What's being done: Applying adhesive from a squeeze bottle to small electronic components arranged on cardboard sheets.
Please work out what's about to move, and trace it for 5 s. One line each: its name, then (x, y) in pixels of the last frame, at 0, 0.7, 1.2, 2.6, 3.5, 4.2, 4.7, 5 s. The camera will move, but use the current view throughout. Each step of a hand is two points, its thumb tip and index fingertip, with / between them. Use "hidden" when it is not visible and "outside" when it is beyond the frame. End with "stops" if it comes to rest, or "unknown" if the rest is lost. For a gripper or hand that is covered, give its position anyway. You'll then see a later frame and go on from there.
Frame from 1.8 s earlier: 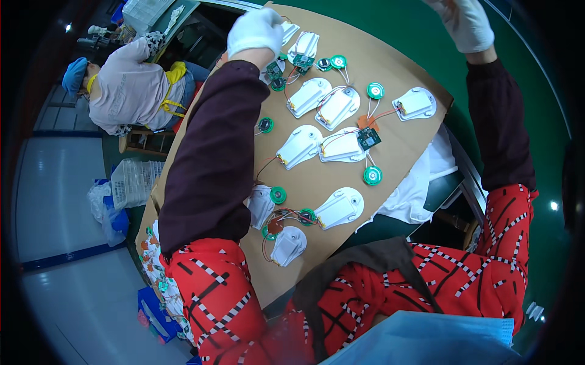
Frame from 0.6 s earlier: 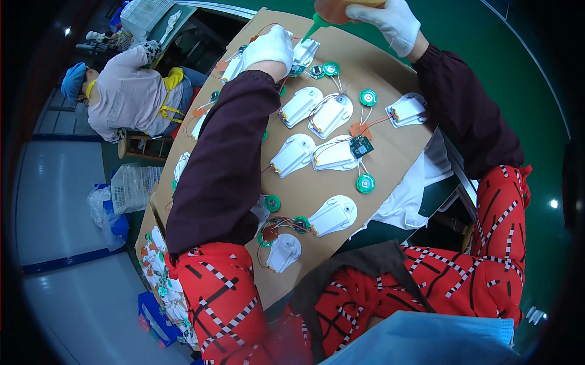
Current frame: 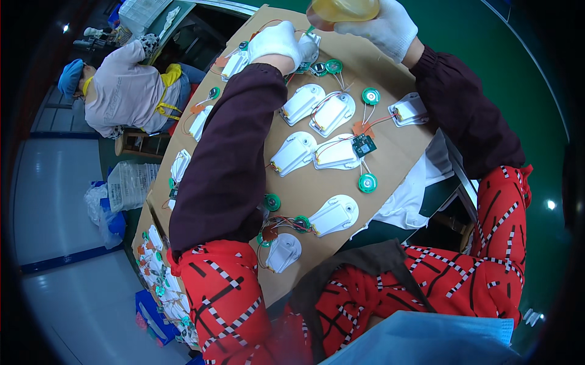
amber glue squeeze bottle with green nozzle: (340, 10) (338, 20) (356, 24) (385, 13) (455, 131) (426, 138) (436, 154) (436, 154)
cardboard sheet with white electronic components: (288, 144) (288, 144) (288, 144) (288, 144) (288, 144) (288, 144) (288, 144) (272, 147)
left hand: (318, 39)/(287, 34) (316, 49)/(288, 39) (315, 53)/(290, 39) (313, 56)/(294, 37) (279, 38)/(255, 28) (190, 205)/(181, 180) (194, 246)/(189, 237) (199, 244)/(194, 234)
right hand: (335, 32)/outside (335, 35)/outside (351, 31)/outside outside (427, 128)/(423, 121) (414, 127)/(412, 119) (418, 70)/(415, 62) (394, 48)/(386, 43)

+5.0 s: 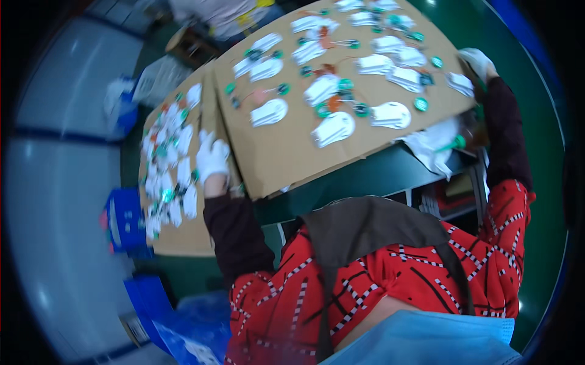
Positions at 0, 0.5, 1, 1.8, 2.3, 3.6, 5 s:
amber glue squeeze bottle with green nozzle: (475, 137) (475, 137) (475, 137) hidden hidden (481, 118) (391, 79)
cardboard sheet with white electronic components: (336, 82) (343, 74) (338, 75) (188, 168) (194, 168) (191, 151) (191, 151)
left hand: (225, 137)/(225, 129) (244, 118)/(249, 113) (236, 115)/(241, 106) (175, 266)/(174, 258) (202, 272)/(202, 266) (262, 182)/(257, 166) (297, 131)/(300, 125)
right hand: (467, 64)/(463, 57) (470, 46)/(469, 49) (482, 38)/(477, 37) (232, 21)/(230, 16) (185, 45)/(201, 35) (484, 108)/(498, 100) (420, 72)/(406, 50)

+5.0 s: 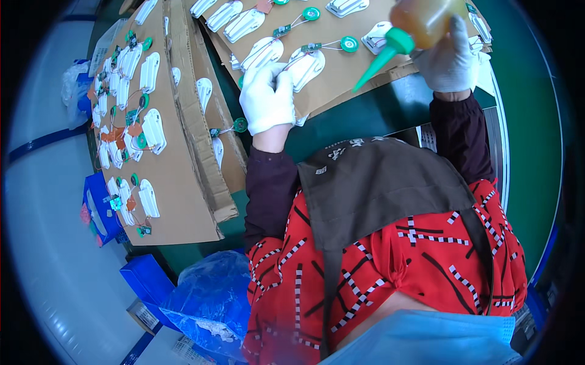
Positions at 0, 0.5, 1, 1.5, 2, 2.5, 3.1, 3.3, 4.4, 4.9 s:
amber glue squeeze bottle with green nozzle: (423, 18) (383, 37) (377, 35) (359, 26) (350, 17) (346, 16) (328, 17) (357, 15) (379, 29) (385, 31)
right hand: (457, 20)/outside (384, 57)/(389, 27) (377, 53)/(381, 21) (354, 52)/outside (329, 33)/outside (330, 18)/outside (300, 56)/outside (334, 44)/outside (374, 55)/(375, 25) (373, 58)/(374, 26)

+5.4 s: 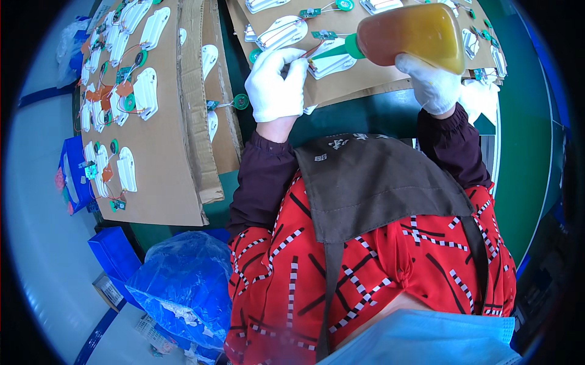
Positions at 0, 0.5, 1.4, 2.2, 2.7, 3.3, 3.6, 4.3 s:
amber glue squeeze bottle with green nozzle: (407, 37) (414, 48) (445, 15) outside outside outside outside outside
left hand: (299, 61)/(297, 53) (301, 61)/(298, 54) (271, 37)/(264, 24) (263, 30)/(258, 29) (266, 28)/(259, 19) (257, 24)/(258, 27) stops
right hand: (400, 59)/(406, 34) (397, 74)/(405, 43) (467, 34)/outside (369, 5)/outside (347, 3)/outside (327, 3)/outside (320, 22)/outside (327, 14)/outside

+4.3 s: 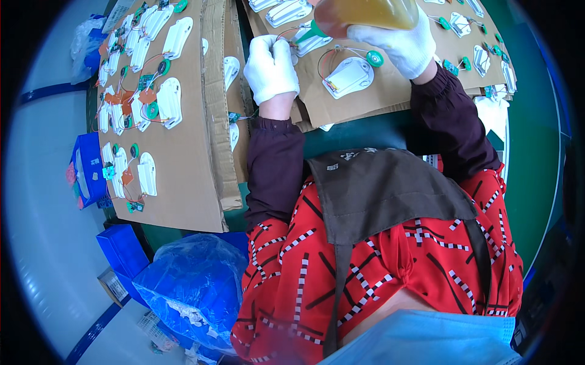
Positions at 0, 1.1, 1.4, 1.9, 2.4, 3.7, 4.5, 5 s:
amber glue squeeze bottle with green nozzle: (364, 15) (445, 14) (500, 37) outside outside outside stops
left hand: (280, 41)/(278, 41) (263, 44)/(261, 34) (257, 14)/(251, 5) (304, 12)/(287, 1) (294, 10)/(287, 8) (288, 7)/(287, 5) stops
right hand: (348, 40)/outside (462, 27)/(438, 1) (517, 54)/(494, 24) (493, 8)/outside outside (332, 4)/outside (329, 2)/outside (332, 9)/outside

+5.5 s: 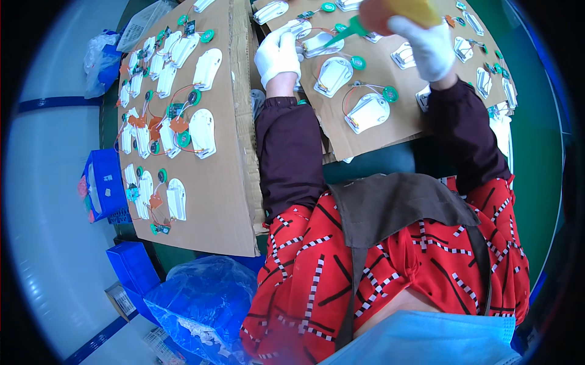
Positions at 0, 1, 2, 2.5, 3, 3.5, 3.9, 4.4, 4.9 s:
amber glue squeeze bottle with green nozzle: (395, 13) outside outside (339, 7) (328, 6) (339, 13) (349, 14) (499, 11) outside
left hand: (291, 35)/(290, 30) (280, 28)/(277, 33) (286, 27)/(283, 30) (286, 31)/(283, 33) (291, 32)/(289, 35) (291, 31)/(287, 34) (291, 32)/(288, 35) (270, 28)/(262, 29) (294, 16)/(286, 18)
right hand: (391, 20)/outside outside (308, 13)/outside (325, 28)/outside (315, 16)/outside (325, 37)/outside (335, 33)/outside unknown

